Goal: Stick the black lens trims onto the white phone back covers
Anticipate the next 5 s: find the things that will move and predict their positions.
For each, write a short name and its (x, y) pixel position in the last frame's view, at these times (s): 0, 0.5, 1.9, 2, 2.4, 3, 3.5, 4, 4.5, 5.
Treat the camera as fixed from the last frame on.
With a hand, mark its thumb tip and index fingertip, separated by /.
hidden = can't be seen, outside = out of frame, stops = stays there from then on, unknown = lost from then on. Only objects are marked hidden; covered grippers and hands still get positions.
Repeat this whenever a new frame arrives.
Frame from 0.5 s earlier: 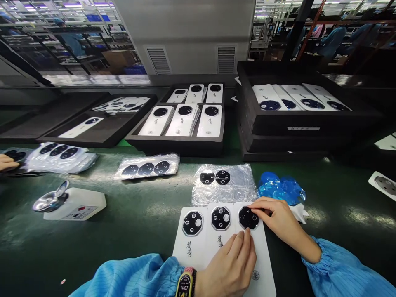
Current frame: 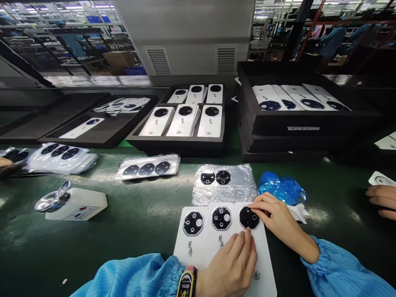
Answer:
black round lens trim: (249, 218) (248, 218) (249, 217) (249, 217) (252, 222) (269, 273) outside outside outside (265, 243)
white phone back cover: (260, 247) (260, 247) (260, 247) (260, 247) (261, 254) outside outside outside outside (268, 296)
left hand: (250, 260)/(255, 238) (250, 258)/(253, 240) (251, 258)/(254, 240) (250, 258)/(254, 240) (251, 260)/(259, 242) (255, 239)/(258, 264) (258, 281)/outside (257, 296)/outside outside (263, 252)/(269, 239)
right hand: (252, 204)/(246, 211) (256, 207)/(244, 210) (268, 202)/(253, 201) (266, 202)/(254, 204) (262, 207)/(262, 210) (277, 238)/(281, 237) (282, 276)/(290, 272) (284, 281)/(294, 287) (285, 286)/(281, 275) (272, 234)/(273, 243)

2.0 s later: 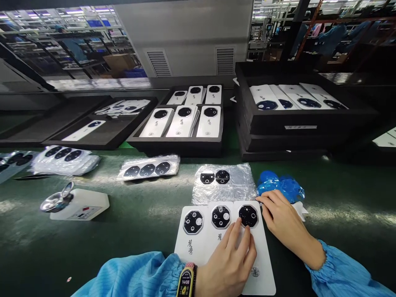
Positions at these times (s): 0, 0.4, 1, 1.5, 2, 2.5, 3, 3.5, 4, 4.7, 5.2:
black round lens trim: (248, 216) (251, 221) (265, 268) outside outside outside (261, 240) (256, 211) (254, 218) stops
white phone back cover: (259, 246) (260, 252) outside outside outside outside (264, 289) (264, 244) (262, 253) stops
left hand: (249, 256)/(252, 238) (250, 257)/(258, 240) (249, 234)/(254, 260) (251, 274)/outside (250, 288)/outside (247, 293)/outside (258, 248)/(265, 236) (238, 264)/(243, 218) outside/(271, 274) outside/(268, 277) outside/(263, 283)
right hand: (264, 201)/(253, 203) (260, 206)/(260, 209) (272, 235)/(276, 234) (275, 270)/(284, 266) (277, 275)/(288, 281) (278, 279)/(275, 270) (268, 231)/(269, 240) (255, 200)/(257, 210) (232, 185)/(227, 179) (218, 183)/(213, 173) (219, 184)/(214, 173)

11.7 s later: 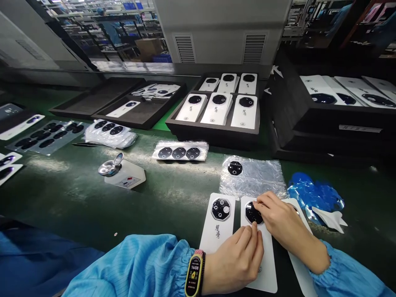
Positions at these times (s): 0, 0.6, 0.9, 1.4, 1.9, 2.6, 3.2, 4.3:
black round lens trim: (254, 213) (256, 213) (256, 213) (257, 213) (272, 212) (266, 228) (265, 234) (268, 206)
white phone back cover: (259, 243) (259, 243) (259, 243) (259, 244) (274, 245) (267, 261) (265, 266) (277, 244)
left hand: (256, 250)/(261, 232) (255, 249)/(263, 235) (254, 248)/(263, 234) (255, 250)/(265, 235) (256, 236)/(258, 223) (260, 231)/(252, 245) (259, 242)/(259, 254) (261, 264)/(246, 269)
right hand: (266, 207)/(252, 212) (270, 200)/(261, 203) (270, 200)/(263, 204) (270, 199)/(268, 202) (278, 207)/(278, 205) (278, 222)/(272, 222) (274, 240)/(271, 249) (272, 200)/(276, 210)

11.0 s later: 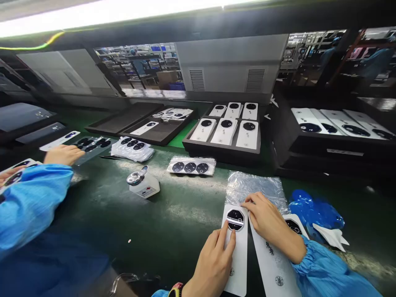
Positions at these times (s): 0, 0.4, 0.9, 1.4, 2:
black round lens trim: (235, 219) (236, 220) (266, 242) (276, 236) (274, 236)
white phone back cover: (236, 249) (238, 251) (268, 272) (278, 257) (274, 257)
left hand: (217, 247)/(234, 231) (221, 244)/(233, 229) (250, 221)/(254, 217) (268, 217)/(257, 233) (266, 219)/(262, 238)
right hand: (252, 210)/(239, 213) (247, 209)/(242, 210) (272, 230)/(265, 217) (283, 229)/(274, 242) (280, 229)/(271, 234)

